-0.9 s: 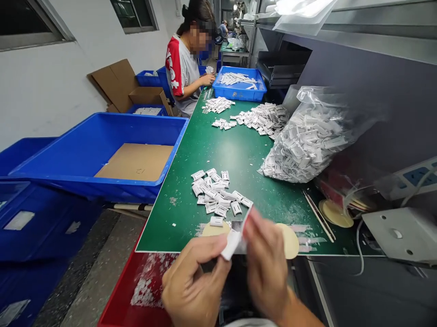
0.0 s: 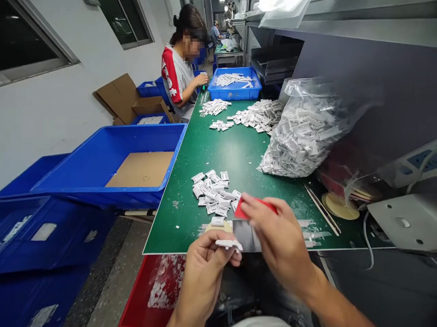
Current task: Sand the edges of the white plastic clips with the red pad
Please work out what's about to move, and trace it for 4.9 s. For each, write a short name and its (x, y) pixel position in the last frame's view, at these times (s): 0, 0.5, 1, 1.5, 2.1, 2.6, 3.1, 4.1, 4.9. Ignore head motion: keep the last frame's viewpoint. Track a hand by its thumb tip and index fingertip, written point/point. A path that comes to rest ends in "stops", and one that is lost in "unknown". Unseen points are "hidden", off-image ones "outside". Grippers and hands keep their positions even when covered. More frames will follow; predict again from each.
red sanding pad: (254, 209) (268, 223) (264, 216) (275, 229) (262, 219) (267, 230) (277, 240) (274, 239) (273, 295)
white plastic clip: (229, 245) (227, 269) (239, 265) (239, 285) (235, 275) (225, 272) (225, 260) (232, 280) (238, 268)
left hand: (232, 250)/(231, 249) (226, 256)/(235, 269) (240, 261)/(243, 276) (239, 272)/(242, 288) (235, 263)/(232, 284) (230, 259)/(235, 280) (224, 246)/(231, 251) (240, 295)/(215, 286) (240, 256)/(237, 246)
right hand: (263, 244)/(245, 224) (281, 250)/(266, 218) (253, 288)/(238, 260) (276, 244)/(259, 231) (271, 249)/(253, 230) (274, 249)/(261, 218) (297, 239)/(270, 219) (268, 240)/(260, 225) (275, 315)/(254, 317)

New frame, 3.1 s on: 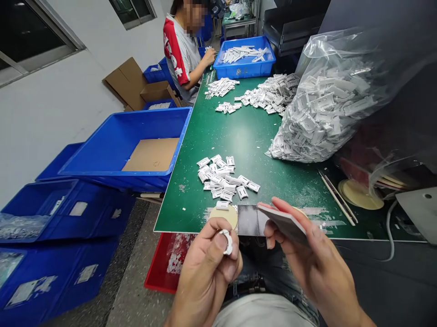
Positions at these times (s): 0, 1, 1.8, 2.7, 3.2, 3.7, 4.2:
red sanding pad: (283, 224) (280, 223) (274, 280) (279, 228) (279, 230) (292, 210) (299, 223)
white plastic clip: (226, 242) (234, 260) (240, 250) (226, 230) (240, 237) (221, 239) (232, 227)
left hand: (225, 228)/(233, 233) (243, 274)/(217, 264) (242, 238)/(240, 229) (228, 230)/(232, 218) (235, 242)/(242, 243) (232, 238)/(221, 232) (236, 224)/(226, 217)
right hand: (306, 225)/(276, 203) (272, 224)/(265, 209) (275, 300)/(252, 301) (275, 226)/(264, 219) (265, 235)/(252, 223) (291, 206)/(279, 199) (289, 226)/(282, 211)

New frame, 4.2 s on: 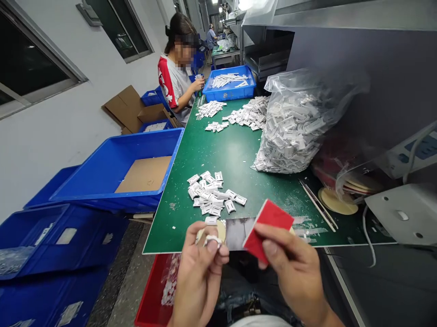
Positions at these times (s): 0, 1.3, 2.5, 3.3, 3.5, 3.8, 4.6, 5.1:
red sanding pad: (269, 232) (324, 235) hidden (242, 222) (252, 201) (246, 192) (259, 216) (250, 231)
white plastic clip: hidden hidden (208, 243) (210, 237) (214, 237) (214, 242) (203, 236) (214, 242)
left hand: (217, 238)/(208, 232) (237, 196)/(241, 191) (203, 235)/(212, 232) (211, 239)/(191, 215) (216, 244)/(180, 224) (217, 251)/(186, 237) (204, 237)/(198, 228) (219, 243)/(209, 239)
right hand: (262, 235)/(254, 221) (338, 228)/(315, 214) unknown

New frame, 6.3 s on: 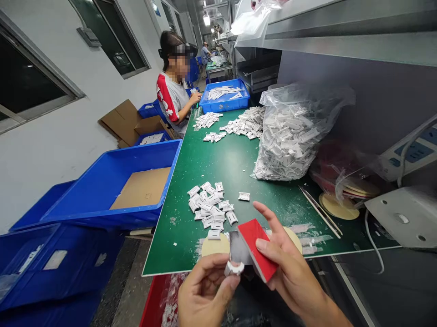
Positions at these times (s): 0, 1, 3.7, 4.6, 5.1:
red sanding pad: (258, 249) (260, 223) hidden (279, 229) (282, 213)
white plastic clip: (234, 269) (227, 274) (227, 259) (226, 240) hidden
left hand: (238, 271)/(227, 261) (226, 275)/(208, 282) (236, 258)/(223, 254) (224, 239)/(221, 227) unknown

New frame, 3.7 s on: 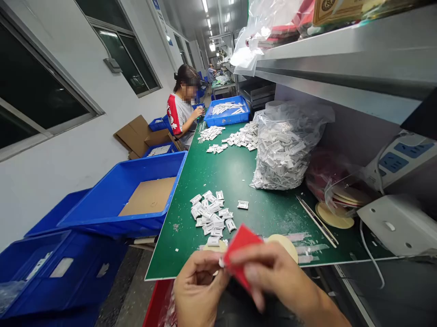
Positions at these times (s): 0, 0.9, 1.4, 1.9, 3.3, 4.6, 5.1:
red sanding pad: hidden (270, 235) (276, 221) (297, 228) (243, 179) (248, 175) (238, 185)
white plastic clip: (223, 262) (223, 245) hidden hidden hidden hidden hidden
white plastic clip: hidden hidden hidden hidden (228, 189) (219, 186) (228, 192)
left hand: (230, 261)/(219, 257) (221, 243)/(219, 233) unknown

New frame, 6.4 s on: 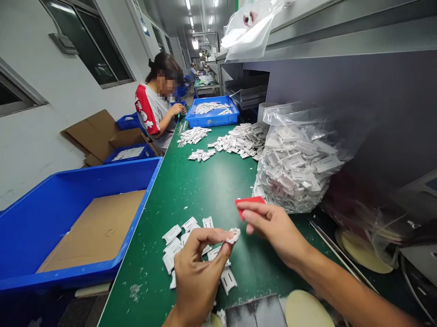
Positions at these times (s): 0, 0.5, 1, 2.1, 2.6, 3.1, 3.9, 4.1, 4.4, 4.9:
red sanding pad: (251, 207) (248, 210) (244, 213) (243, 217) (243, 216) (244, 216) (243, 217) (244, 217) (245, 217) (262, 212)
left hand: (230, 239)/(221, 241) (231, 234)/(224, 231) (231, 236)/(228, 231) (229, 240)/(229, 232) (228, 242)/(229, 233) (224, 246)/(231, 236) (224, 245)/(227, 234) (224, 245)/(229, 235) (225, 247)/(235, 238) (233, 237)/(227, 230)
right hand: (243, 214)/(236, 207) (242, 222)/(234, 212) (239, 231)/(232, 232) (239, 238)/(237, 240) (240, 239)/(237, 240) (240, 239)/(236, 239) (240, 238)/(233, 238) (240, 237)/(233, 238) (239, 238)/(237, 238) (240, 236)/(235, 234)

